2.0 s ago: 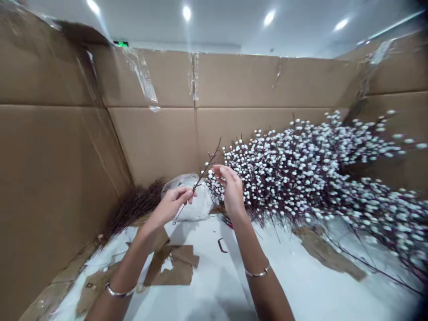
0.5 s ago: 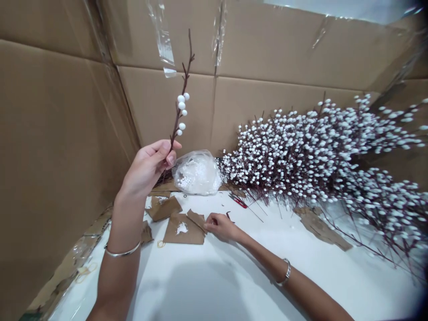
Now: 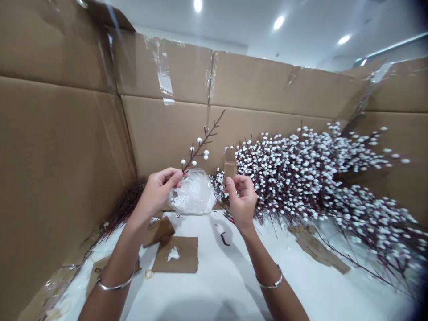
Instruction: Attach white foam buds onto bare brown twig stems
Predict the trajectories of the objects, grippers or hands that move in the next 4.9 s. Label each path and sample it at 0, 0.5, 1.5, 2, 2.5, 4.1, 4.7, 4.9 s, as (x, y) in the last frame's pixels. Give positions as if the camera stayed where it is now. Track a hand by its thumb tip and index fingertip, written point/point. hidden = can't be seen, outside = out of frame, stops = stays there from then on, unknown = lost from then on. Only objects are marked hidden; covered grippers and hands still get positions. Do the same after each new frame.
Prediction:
brown twig with white buds: (199, 149) (211, 155) (208, 153) (189, 144) (205, 160) (226, 180) (218, 189) (211, 194)
narrow cardboard glue strip: (230, 166) (239, 164) (239, 164) (193, 246) stops
left hand: (185, 173)/(184, 183) (194, 178)/(193, 186) (191, 176)/(191, 184) (175, 170)/(176, 178) (198, 178)/(200, 184) (184, 201)/(186, 198) (189, 177)/(185, 176) (193, 172)/(189, 173)
right hand: (231, 180)/(232, 182) (237, 179)/(240, 179) (238, 178)/(241, 178) (203, 242)/(203, 247) (217, 197)/(213, 196) (230, 168)/(226, 169) (217, 173)/(216, 176) (208, 177)/(207, 180)

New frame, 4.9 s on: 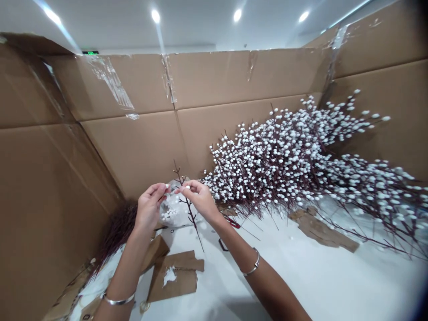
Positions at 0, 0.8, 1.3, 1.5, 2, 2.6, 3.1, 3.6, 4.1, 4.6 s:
brown twig with white buds: (188, 204) (187, 206) (188, 206) (188, 206) (188, 205) (187, 203) (188, 198) (193, 192) (190, 190) (180, 198)
white foam bud: (167, 186) (172, 187) (174, 188) (174, 188) (176, 188) (177, 188) (178, 187) hidden hidden hidden
left hand: (166, 185)/(165, 186) (171, 187)/(171, 187) (172, 187)/(172, 187) (173, 188)/(172, 187) (173, 189)/(172, 187) (176, 190)/(174, 188) (176, 190)/(175, 188) (173, 215)/(175, 214) (173, 206)/(173, 207) (171, 189)/(174, 185)
right hand: (181, 188)/(182, 190) (179, 189)/(181, 192) (180, 189)/(181, 191) (179, 189)/(181, 192) (179, 189)/(181, 191) (180, 189)/(181, 191) (183, 184)/(182, 187) (189, 180)/(185, 183) (186, 182)/(181, 187) (177, 192)/(171, 197)

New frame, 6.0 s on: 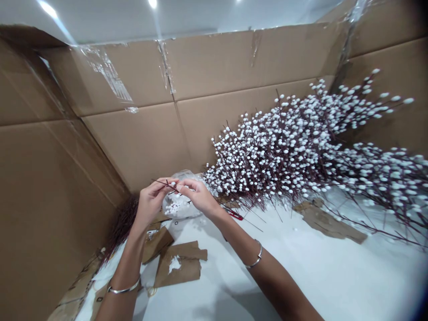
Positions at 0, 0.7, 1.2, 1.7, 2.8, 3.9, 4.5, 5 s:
brown twig with white buds: (183, 193) (187, 188) (185, 192) (183, 189) (182, 192) (186, 199) (191, 197) (195, 206)
white foam bud: hidden hidden (153, 239) (169, 189) (166, 190) (174, 188) hidden hidden
left hand: (171, 186)/(177, 182) (154, 252)/(155, 254) (155, 248)/(155, 249) (170, 188)/(170, 184) (169, 191)/(173, 187) (173, 191)/(176, 190) (182, 210)/(179, 212) (173, 199)/(174, 198)
right hand: (178, 186)/(179, 194) (182, 182)/(179, 188) (180, 183)/(176, 191) (180, 185)/(179, 192) (176, 188)/(175, 195) (176, 186)/(174, 187) (186, 177)/(182, 181) (184, 181)/(180, 187)

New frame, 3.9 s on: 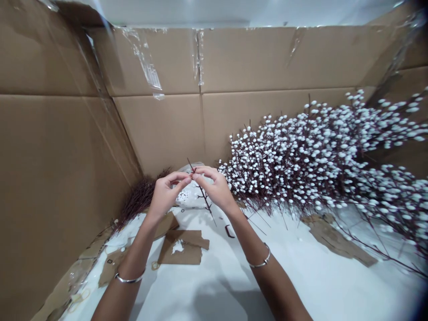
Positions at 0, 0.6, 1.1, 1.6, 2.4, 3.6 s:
brown twig with white buds: (201, 188) (206, 188) (209, 196) (211, 203) (206, 202) (206, 212)
white foam bud: hidden hidden (182, 186) (190, 174) (190, 175) (186, 175)
left hand: (190, 179)/(192, 178) (189, 199)/(187, 201) (184, 187)/(185, 187) (191, 177)/(193, 172) (190, 178)/(194, 175) (190, 179)/(185, 176)
right hand: (195, 175)/(192, 175) (205, 168)/(200, 171) (202, 171)/(197, 176) (197, 175)/(194, 180) (194, 177)/(192, 182) (190, 181)/(191, 188)

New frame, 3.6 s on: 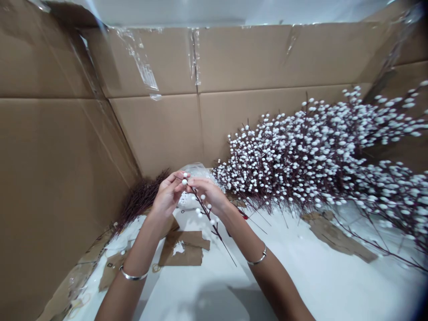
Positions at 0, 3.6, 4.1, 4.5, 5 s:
left hand: (189, 180)/(184, 177) (171, 190)/(172, 187) (150, 184)/(153, 185) (153, 200)/(153, 199) (136, 178)/(137, 179)
right hand: (189, 182)/(190, 189) (329, 164)/(337, 182) (205, 242)/(218, 251) (206, 242)/(217, 255) (207, 242)/(216, 254)

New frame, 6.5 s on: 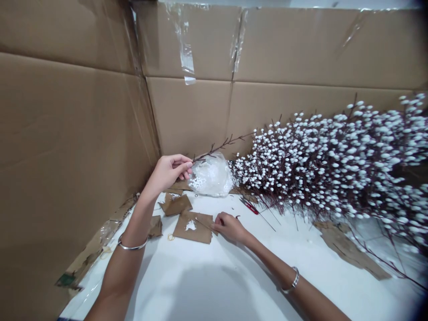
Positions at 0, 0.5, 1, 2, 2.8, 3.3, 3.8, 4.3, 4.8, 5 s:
narrow cardboard glue strip: (206, 223) (204, 222) (203, 221) (212, 181) (219, 150) (218, 151) (222, 150) (220, 150) (219, 150) (223, 149)
bare brown twig: (214, 150) (208, 138) (209, 141) (202, 134) (207, 126) (209, 126) stops
left hand: (195, 164)/(194, 166) (189, 159)/(188, 159) (190, 160)/(191, 160) (191, 154)/(191, 158) (197, 153)/(197, 155) stops
right hand: (213, 225)/(218, 227) (213, 222)/(215, 225) (213, 225)/(213, 227) (220, 187)/(223, 188) (225, 162)/(226, 159) (225, 163)/(224, 160) (229, 161)/(228, 158) (228, 161)/(226, 159) (226, 162)/(225, 159) (229, 161)/(229, 158)

